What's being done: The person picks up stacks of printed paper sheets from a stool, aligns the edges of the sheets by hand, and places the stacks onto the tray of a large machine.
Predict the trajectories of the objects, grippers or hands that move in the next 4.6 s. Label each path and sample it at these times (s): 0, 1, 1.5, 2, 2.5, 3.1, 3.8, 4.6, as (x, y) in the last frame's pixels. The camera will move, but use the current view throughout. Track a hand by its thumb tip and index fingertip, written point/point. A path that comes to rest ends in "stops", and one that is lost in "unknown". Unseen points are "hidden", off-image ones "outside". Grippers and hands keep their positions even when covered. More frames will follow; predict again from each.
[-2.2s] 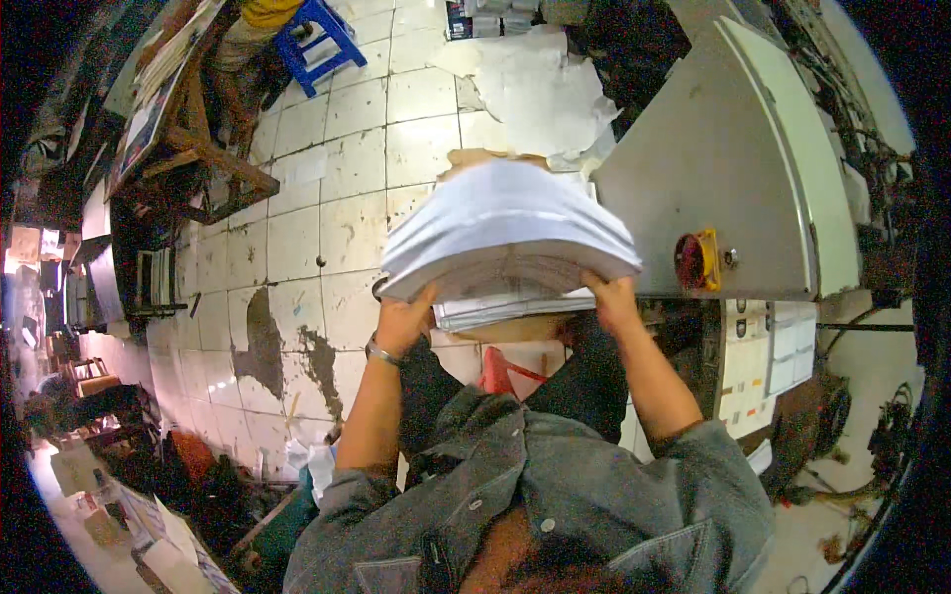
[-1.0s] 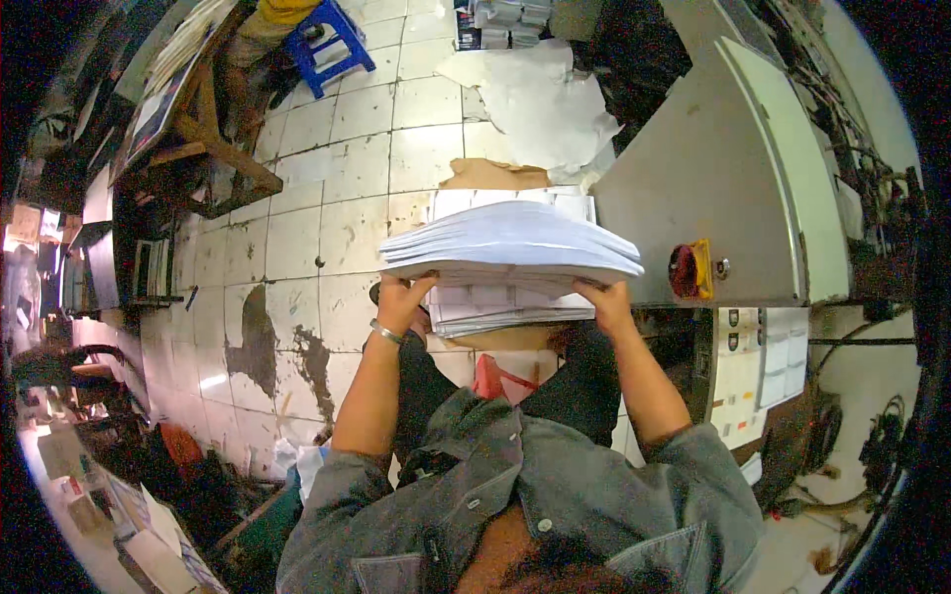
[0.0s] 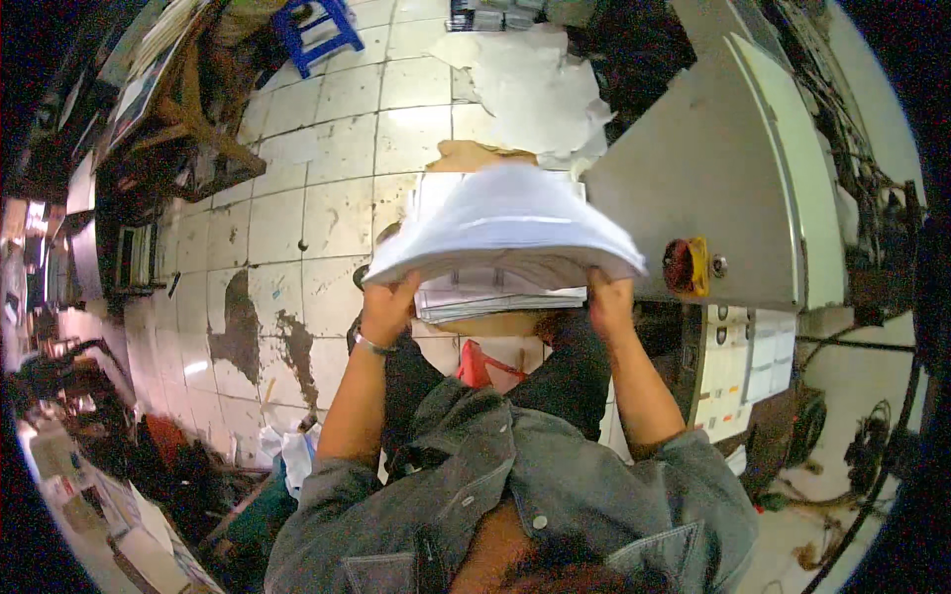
stack of printed paper sheets: (505, 238) (503, 250) (504, 248) (505, 226) (495, 243) (494, 228) (486, 227) (474, 220)
left hand: (417, 276)/(411, 253) (414, 269)/(404, 253) (409, 265)/(391, 232) (405, 248)/(405, 243) (410, 259)/(392, 217) (422, 245)/(406, 221) (433, 246)/(423, 225) (436, 246)/(419, 221)
right hand: (583, 272)/(590, 252) (597, 258)/(620, 240) (597, 258)/(645, 207) (599, 242)/(595, 228) (563, 263)/(570, 234) (566, 248)/(580, 220) (516, 208)/(491, 164) (492, 210)/(469, 167)

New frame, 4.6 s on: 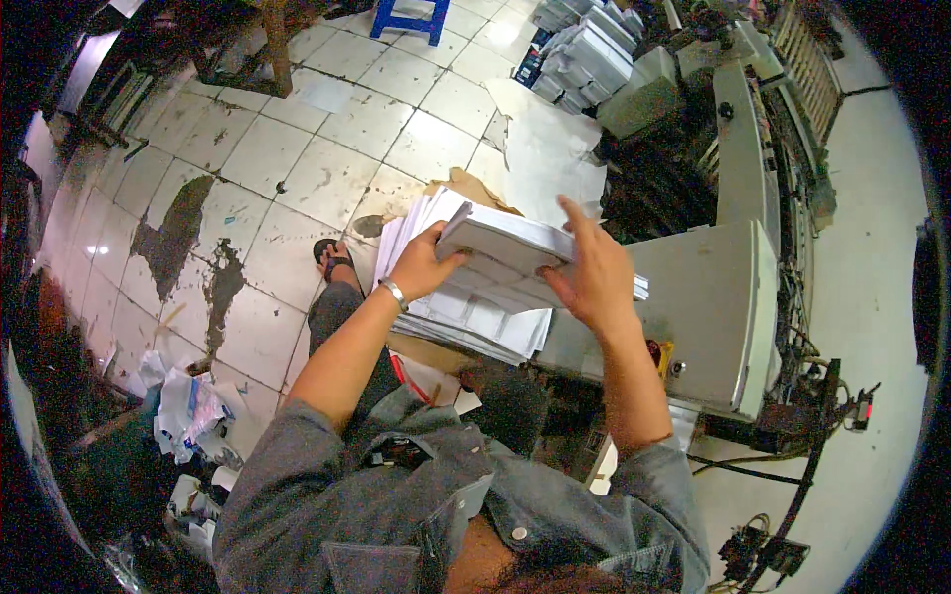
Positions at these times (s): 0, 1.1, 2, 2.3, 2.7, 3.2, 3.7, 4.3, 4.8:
stack of printed paper sheets: (523, 258) (514, 284) (488, 258) (495, 240) (498, 265) (503, 247) (498, 265) (485, 284) (491, 287)
left hand: (463, 260)/(457, 232) (428, 265)/(424, 259) (414, 225)/(412, 195) (428, 221)/(414, 207) (418, 241)/(412, 199) (413, 229)/(413, 210) (412, 245)/(417, 211) (394, 262)/(396, 240) (392, 257)/(387, 233)
right hand: (557, 260)/(565, 220) (607, 309)/(616, 303) (568, 313)/(577, 302) (561, 300)/(570, 293) (581, 325)/(588, 308) (573, 316)/(578, 305) (573, 328)/(576, 320) (566, 328)/(575, 314) (559, 333)/(571, 322)

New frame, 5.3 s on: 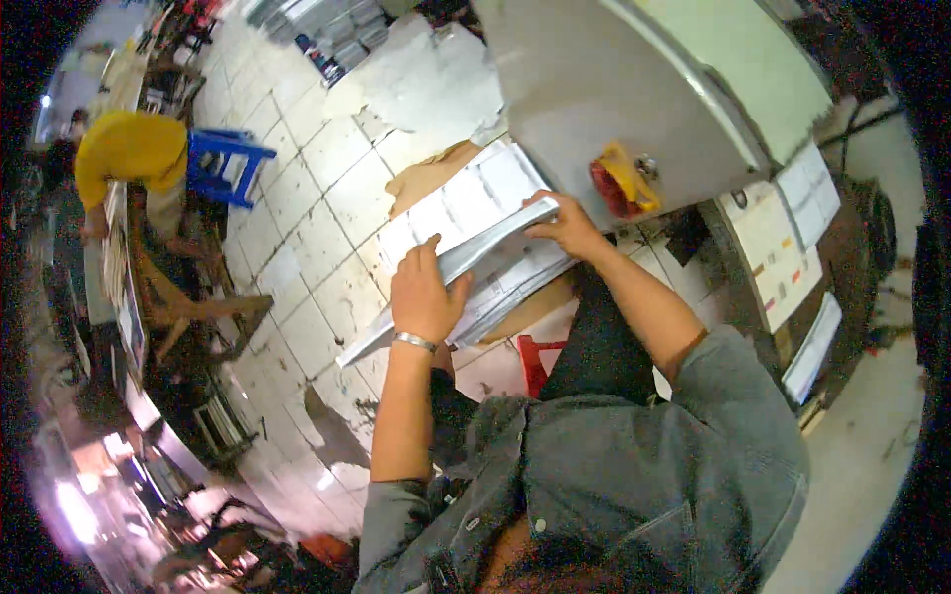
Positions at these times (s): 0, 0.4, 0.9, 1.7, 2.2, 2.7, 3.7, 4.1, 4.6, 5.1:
stack of printed paper sheets: (465, 264) (477, 261) (473, 263) (395, 314) (466, 265) (462, 267) (476, 278) (480, 277) (475, 267) (473, 292)
left hand: (464, 277)/(437, 241) (469, 277)/(455, 253) (444, 285)/(431, 272) (344, 375)/(329, 360) (416, 332)/(397, 316) (405, 326)/(389, 309) (420, 337)/(397, 314) (432, 333)/(401, 309) (433, 324)/(418, 310) (427, 342)/(413, 338)
right hand: (529, 235)/(527, 215) (521, 238)/(522, 200) (538, 248)/(559, 204) (492, 285)/(483, 258) (535, 264)/(533, 236) (538, 267)/(537, 236) (549, 257)/(543, 219) (549, 260)/(545, 218) (539, 248)/(534, 223) (529, 269)/(528, 245)

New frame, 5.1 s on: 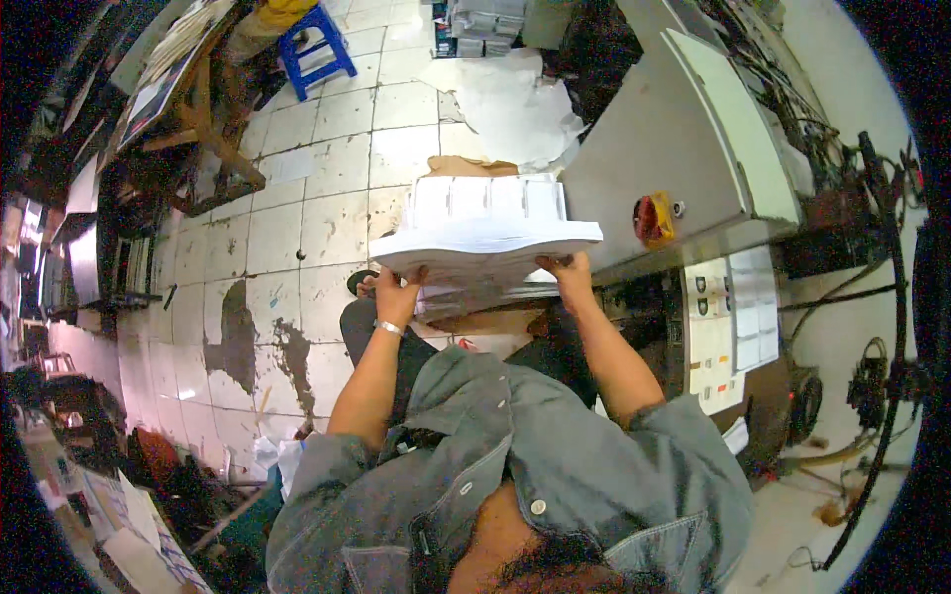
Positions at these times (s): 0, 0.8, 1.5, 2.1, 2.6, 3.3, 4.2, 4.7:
stack of printed paper sheets: (484, 255) (477, 249) (480, 238) (483, 247) (497, 246) (480, 248) (480, 246) (465, 245)
left hand: (423, 273)/(409, 266) (406, 265)/(399, 258) (408, 260)/(400, 254) (410, 271)/(403, 254) (418, 269)/(412, 254) (411, 265)/(405, 251) (411, 264)/(408, 248) (418, 263)/(413, 246)
right hand: (536, 263)/(544, 246) (563, 245)/(595, 202) (559, 228)/(588, 189) (547, 248)/(554, 230) (555, 254)/(563, 230) (497, 232)/(496, 207) (545, 223)/(541, 200) (480, 230)/(480, 202)

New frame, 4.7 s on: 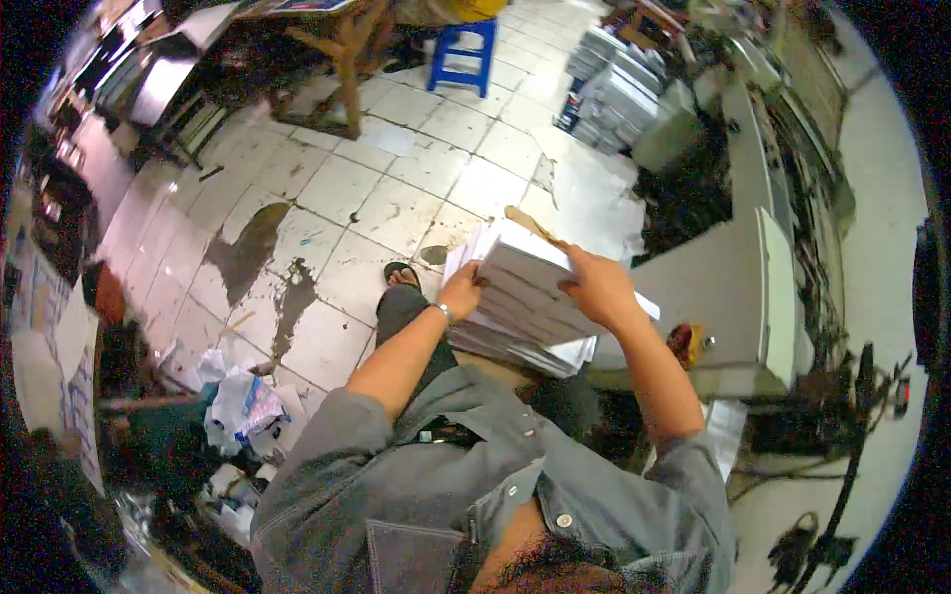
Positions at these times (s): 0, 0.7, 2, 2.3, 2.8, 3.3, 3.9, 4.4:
stack of printed paper sheets: (538, 291) (538, 302) (848, 344) (835, 351) (841, 344) (838, 347) stops
left hand: (483, 284)/(486, 268) (487, 286)/(449, 260) (829, 182)/(818, 180) (825, 209)/(814, 203) (830, 211)/(826, 200) (823, 215)/(818, 203) (819, 214)/(816, 203) (802, 208)/(797, 196)
right hand: (567, 285)/(579, 265) (590, 289)/(603, 271) (870, 448)/(872, 443) (839, 449)/(845, 448) (843, 447)/(849, 444) (837, 446)/(844, 445) (835, 447)/(841, 445) (819, 452)/(832, 446)

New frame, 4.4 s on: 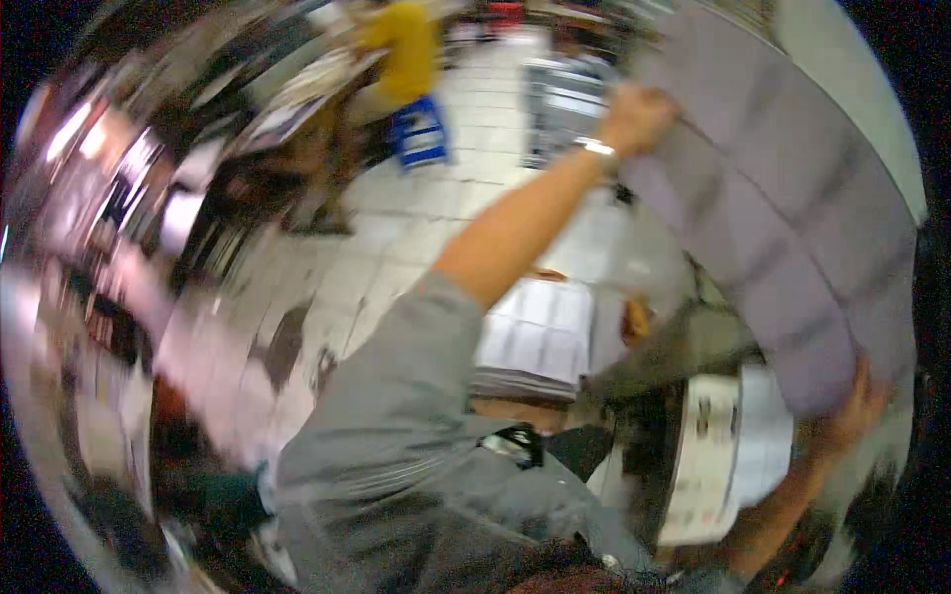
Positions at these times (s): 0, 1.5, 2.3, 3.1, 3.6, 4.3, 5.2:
stack of printed paper sheets: (788, 230) (771, 203) (786, 228) (794, 284) (706, 538) (671, 553) (661, 553)
left hand: (657, 110)/(653, 104) (647, 84)/(650, 86) (655, 95)/(649, 97) (643, 87)/(648, 92) (735, 379)/(717, 384) (723, 452)/(701, 452) (720, 474)/(711, 453)
right hand: (848, 363)/(863, 345) (858, 335)/(862, 309) (861, 372)/(871, 358) (853, 451)/(872, 441) outside outside outside

